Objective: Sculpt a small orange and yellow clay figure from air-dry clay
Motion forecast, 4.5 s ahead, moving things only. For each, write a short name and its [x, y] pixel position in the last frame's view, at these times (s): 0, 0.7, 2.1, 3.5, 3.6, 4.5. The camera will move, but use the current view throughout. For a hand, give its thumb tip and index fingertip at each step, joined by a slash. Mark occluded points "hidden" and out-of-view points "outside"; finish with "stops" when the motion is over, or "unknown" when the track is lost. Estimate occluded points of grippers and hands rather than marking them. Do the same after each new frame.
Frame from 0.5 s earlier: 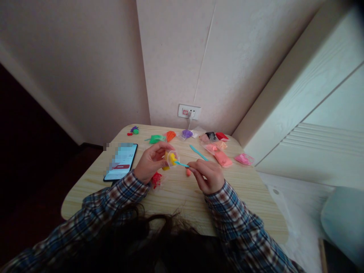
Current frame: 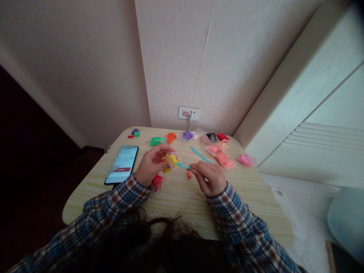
thin blue sculpting tool: [184, 167] [183, 167] [185, 167] [186, 170] [186, 169] [192, 165]
left hand: [175, 164]/[172, 153] [176, 165]/[172, 154] [176, 167]/[173, 156] [175, 172]/[174, 159] [175, 171]/[174, 158] [181, 171]/[179, 158]
right hand: [192, 170]/[188, 171] [191, 171]/[188, 177] [192, 169]/[188, 178] [191, 170]/[190, 184] [192, 170]/[189, 181] [182, 174]/[183, 174]

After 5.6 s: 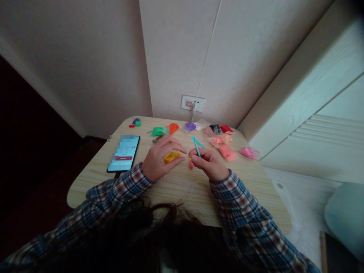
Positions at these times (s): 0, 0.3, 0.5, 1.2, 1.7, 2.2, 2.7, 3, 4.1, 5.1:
left hand: [185, 158]/[186, 153] [188, 161]/[187, 159] stops

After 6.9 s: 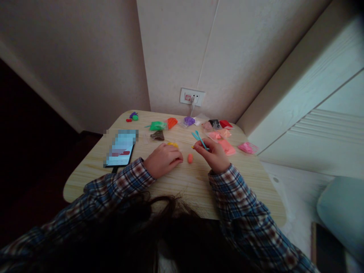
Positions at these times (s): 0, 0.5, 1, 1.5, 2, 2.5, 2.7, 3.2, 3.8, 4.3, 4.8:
thin blue sculpting tool: [202, 141] [202, 141] [202, 142] [201, 141] [201, 141] [192, 147] stops
tiny yellow clay piece: [193, 147] [193, 148] [193, 148] [193, 147] [193, 147] [185, 154] [185, 155] [185, 156] hidden hidden hidden
left hand: [182, 161]/[181, 162] [180, 162]/[181, 163] [181, 162]/[181, 164] [180, 162]/[182, 163] [179, 157]/[180, 158] stops
right hand: [194, 145]/[194, 150] [193, 146]/[194, 151] [194, 146]/[194, 151] [194, 146]/[194, 151] [193, 146]/[194, 151] [186, 153]/[187, 157] stops

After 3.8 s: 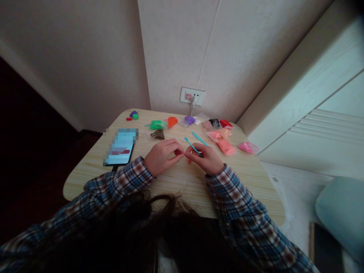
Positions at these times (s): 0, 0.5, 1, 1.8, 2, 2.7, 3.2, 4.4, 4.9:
thin blue sculpting tool: [192, 146] [191, 146] [192, 146] [198, 142] [198, 143] [198, 144] [195, 144] [185, 151] [185, 153]
left hand: [183, 155]/[182, 155] [184, 155]/[183, 155] [183, 155]/[182, 155] [182, 153]/[183, 155] [183, 155]/[182, 156] [183, 157]/[181, 157] [181, 153]/[179, 153] [179, 157]/[179, 157] [176, 158]/[176, 160]
right hand: [184, 154]/[186, 156] [184, 154]/[185, 157] [185, 152]/[186, 155] [189, 148]/[192, 152] [190, 149]/[191, 153] [190, 149]/[192, 154] [189, 149]/[190, 153] [184, 157]/[183, 159] [183, 161]/[183, 162]

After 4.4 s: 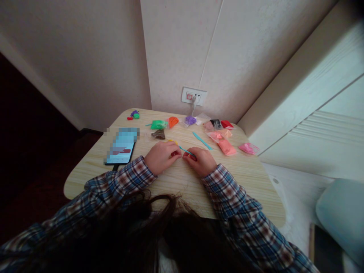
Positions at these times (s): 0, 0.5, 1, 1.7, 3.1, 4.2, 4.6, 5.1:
thin blue sculpting tool: [186, 151] [186, 153] [187, 155] [190, 152] [189, 151] [197, 148] [190, 151] [189, 152]
right hand: [185, 157]/[184, 159] [184, 161]/[184, 162] [184, 160]/[183, 163] [183, 158]/[185, 162] [187, 154]/[190, 159] [192, 150]/[195, 158] [189, 157]/[187, 157] [187, 156]/[186, 158]

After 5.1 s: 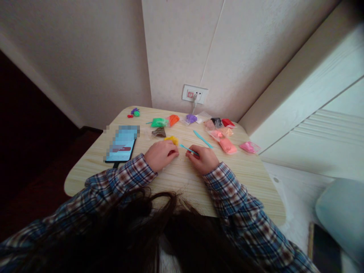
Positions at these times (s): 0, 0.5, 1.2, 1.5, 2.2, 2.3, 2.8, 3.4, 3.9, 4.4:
thin blue sculpting tool: [189, 150] [188, 151] [194, 146] [196, 143] [210, 144] [211, 148] [204, 150] [198, 147] [195, 143] [193, 149]
small orange clay figure: hidden hidden hidden hidden [206, 161] [206, 161] [201, 159] [188, 154] [184, 147] [181, 145]
left hand: [178, 154]/[177, 156] [176, 155]/[177, 156] [176, 153]/[178, 155] [174, 154]/[176, 155] [173, 151]/[176, 153] [174, 150]/[176, 152] [185, 156]/[185, 156] [191, 163]/[187, 147] [187, 151]/[189, 143] [183, 144]/[185, 141]
right hand: [187, 154]/[187, 156] [187, 157]/[184, 157] [190, 147]/[189, 152] [196, 145]/[194, 145] [209, 151]/[206, 151] [206, 153]/[208, 157] [197, 154]/[201, 156] [185, 147]/[189, 150] [202, 151]/[197, 147] [192, 152]/[188, 149]

